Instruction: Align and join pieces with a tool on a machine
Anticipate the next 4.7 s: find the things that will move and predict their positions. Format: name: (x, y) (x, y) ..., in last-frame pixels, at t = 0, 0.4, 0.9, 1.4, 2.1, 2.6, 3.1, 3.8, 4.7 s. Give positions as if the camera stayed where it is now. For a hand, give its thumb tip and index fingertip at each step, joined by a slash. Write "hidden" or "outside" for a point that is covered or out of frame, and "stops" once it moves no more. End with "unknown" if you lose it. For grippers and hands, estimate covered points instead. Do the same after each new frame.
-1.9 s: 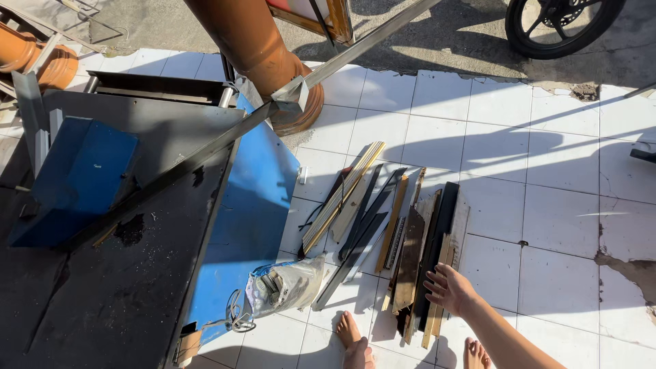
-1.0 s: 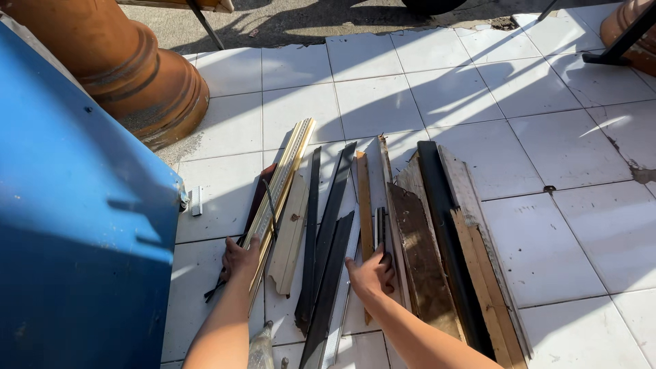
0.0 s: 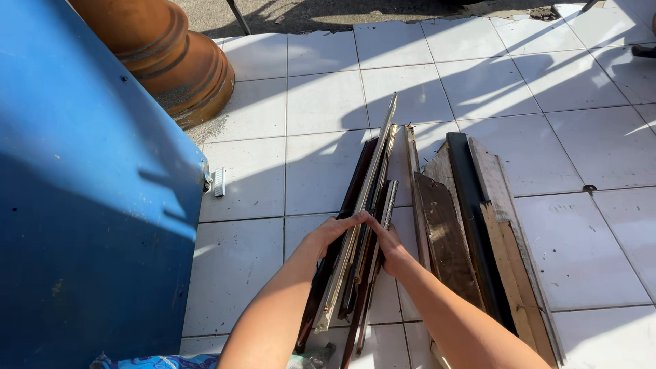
bundle of frame molding strips: (357, 225) (383, 159) hidden hidden hidden hidden hidden hidden hidden
left hand: (369, 214)/(337, 225) (399, 112)/(385, 138) unknown
right hand: (364, 218)/(390, 232) (376, 129)/(382, 149) unknown

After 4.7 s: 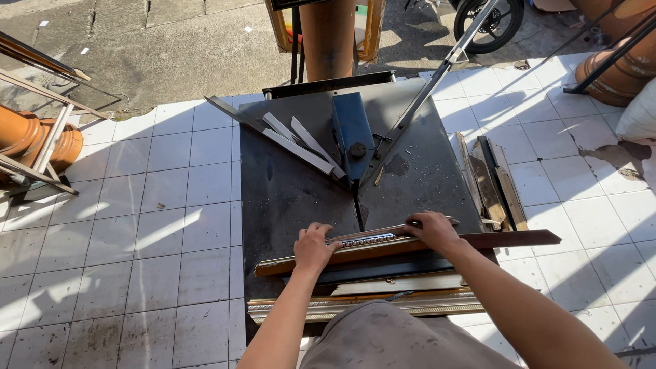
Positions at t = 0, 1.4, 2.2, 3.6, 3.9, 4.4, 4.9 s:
silver patterned molding: (367, 241) (363, 218) (360, 214) (353, 172) (357, 189) (356, 215) (353, 218)
thin white molding strip: (374, 232) (338, 227) (336, 221) (331, 168) (334, 191) (306, 222) (335, 224)
bunch of silver and white offcuts: hidden hidden hidden hidden hidden (422, 177) (419, 160)
left hand: (343, 247)/(334, 232) (342, 226)/(343, 218) (332, 237)/(336, 228) (329, 188)/(329, 186) (333, 207)/(333, 205) (345, 232)/(355, 220) (314, 245)/(317, 233)
right hand: (401, 232)/(403, 226) (387, 217)/(388, 210) (393, 228)/(388, 213) (382, 176)/(379, 173) (389, 197)/(386, 193) (432, 192)/(436, 183) (363, 234)/(358, 221)

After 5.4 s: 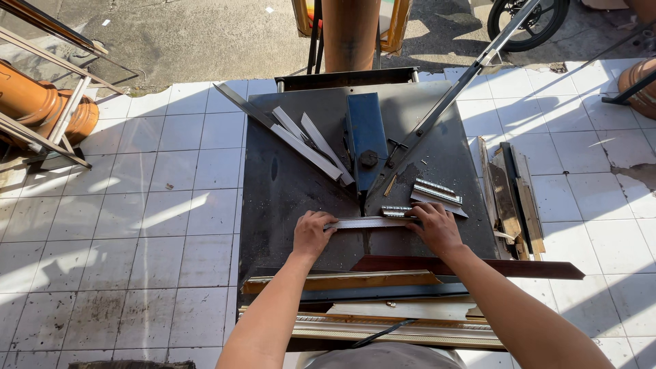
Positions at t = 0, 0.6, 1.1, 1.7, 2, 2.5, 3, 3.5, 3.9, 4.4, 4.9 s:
silver patterned molding: (397, 211) (394, 180) (395, 181) (420, 216) (435, 173) hidden hidden hidden hidden hidden hidden
thin white molding strip: (364, 222) (361, 194) (364, 195) (376, 238) (424, 191) hidden hidden hidden hidden hidden hidden
bunch of silver and white offcuts: (438, 195) (438, 195) (438, 195) (438, 195) (437, 179) (433, 186) (433, 188) (424, 186) (463, 200) (543, 223) (528, 202)
dark red molding strip: (477, 268) (477, 268) (477, 268) (477, 268) (477, 268) (467, 263) (373, 246) (344, 246) (341, 251) stops
left hand: (339, 233)/(340, 225) (336, 202)/(334, 197) (336, 203)/(334, 199) (377, 252)/(375, 246) (437, 202)/(423, 201) (341, 270)/(341, 260) (347, 261)/(356, 245) (307, 256)/(326, 237) (330, 259)/(332, 243) (490, 284)/(499, 272) (517, 238)/(512, 226)
right hand: (405, 229)/(405, 217) (400, 198)/(403, 189) (401, 201)/(405, 192) (410, 236)/(421, 221) (438, 191)/(446, 174) (439, 269)/(444, 260) (398, 209)/(408, 186) (427, 217)/(428, 174) (452, 205)/(472, 191) (540, 219)/(537, 215) (530, 202)/(519, 197)

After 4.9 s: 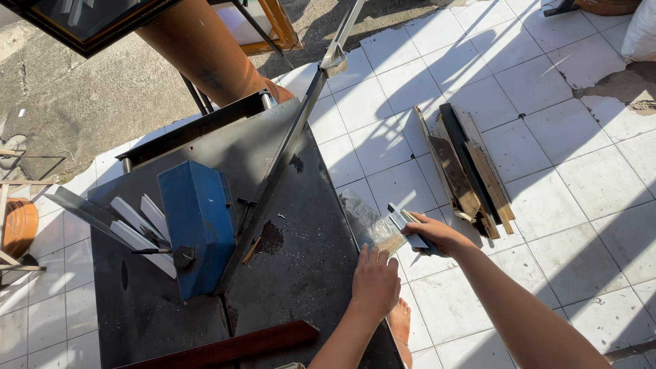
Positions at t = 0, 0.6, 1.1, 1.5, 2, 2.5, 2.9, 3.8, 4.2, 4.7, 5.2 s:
bunch of silver and white offcuts: (410, 230) (415, 264) (446, 255) (424, 205) (391, 205) (381, 196) (382, 206) (366, 204) (370, 214) (362, 212) (363, 213)
plastic bag of scraps: (367, 220) (367, 220) (367, 220) (367, 220) (384, 230) (378, 216) (369, 222) (382, 215) (382, 221) (377, 214) (369, 218)
left hand: (400, 284)/(394, 268) (413, 291)/(413, 277) (457, 289)/(453, 280) (421, 240)/(416, 240) (362, 203)/(343, 206) (383, 218)/(377, 214) (366, 221)/(349, 228) (383, 219)/(356, 213) (385, 215)/(363, 219) (372, 224)/(352, 213) (365, 231)/(349, 239)
right hand: (404, 236)/(399, 225) (409, 267)/(401, 258) (440, 258)/(441, 256) (420, 205)/(422, 207) (386, 205)/(389, 210) (379, 198)/(380, 203) (379, 208)/(378, 212) (363, 207)/(362, 200) (371, 220)/(365, 204) (366, 211)/(368, 213) (360, 196)/(358, 185)

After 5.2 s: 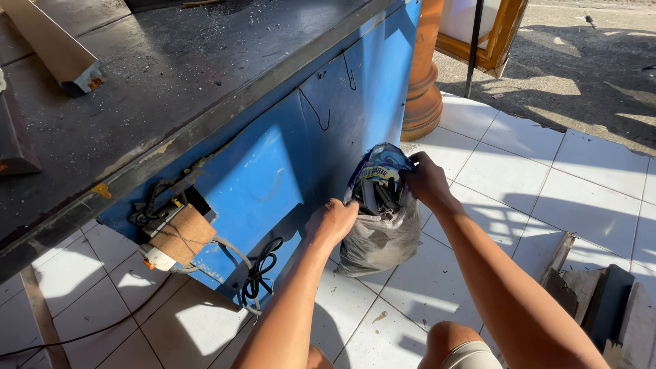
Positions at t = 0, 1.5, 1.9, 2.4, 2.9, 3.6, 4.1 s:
dark red molding strip: (15, 138) (15, 138) (15, 138) (107, 78) (111, 82) (132, 64) (135, 63)
gold and wood molding strip: (56, 49) (56, 49) (56, 49) (26, 68) (74, 48) (113, 33) (116, 31)
plastic bag of scraps: (379, 223) (270, 136) (270, 136) hidden hidden hidden hidden
left hand: (353, 208)/(332, 210) outside outside outside outside outside outside
right hand: (396, 173)/(410, 164) (300, 136)/(295, 179) outside outside outside outside outside

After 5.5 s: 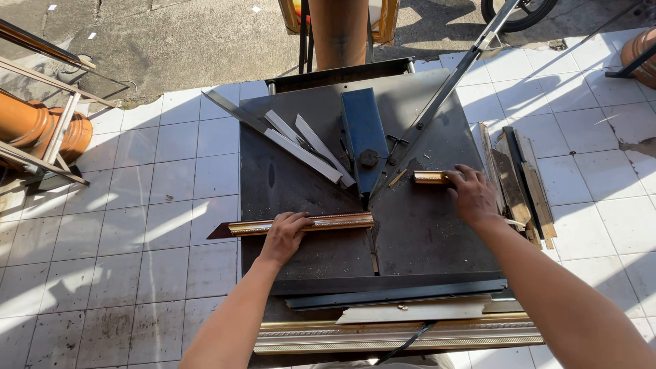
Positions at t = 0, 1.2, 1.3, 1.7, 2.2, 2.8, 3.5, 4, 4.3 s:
dark red molding strip: (292, 230) (329, 196) (330, 191) (331, 213) (340, 250) hidden hidden hidden hidden
gold and wood molding strip: (302, 223) (339, 190) (340, 186) (342, 208) (351, 245) (362, 221) (361, 194) (356, 244) (371, 237)
short gold molding offcut: (433, 177) (430, 149) stops
short gold molding offcut: hidden hidden hidden hidden (426, 202) (421, 186) stops
left hand: (310, 235)/(319, 224) (333, 205)/(335, 196) (333, 200)/(334, 191) (334, 223)/(334, 214) (369, 257)/(373, 247) (341, 237)/(341, 230) (337, 211)/(336, 204) (351, 257)/(352, 250) (361, 255)/(360, 231)
right hand: (448, 189)/(444, 172) (389, 195)/(384, 184) (387, 191)/(385, 182) (395, 214)/(392, 205) (429, 207)/(425, 194) (401, 229)/(394, 215) (393, 198)/(392, 192) (419, 221)/(419, 208) (392, 240)/(389, 225)

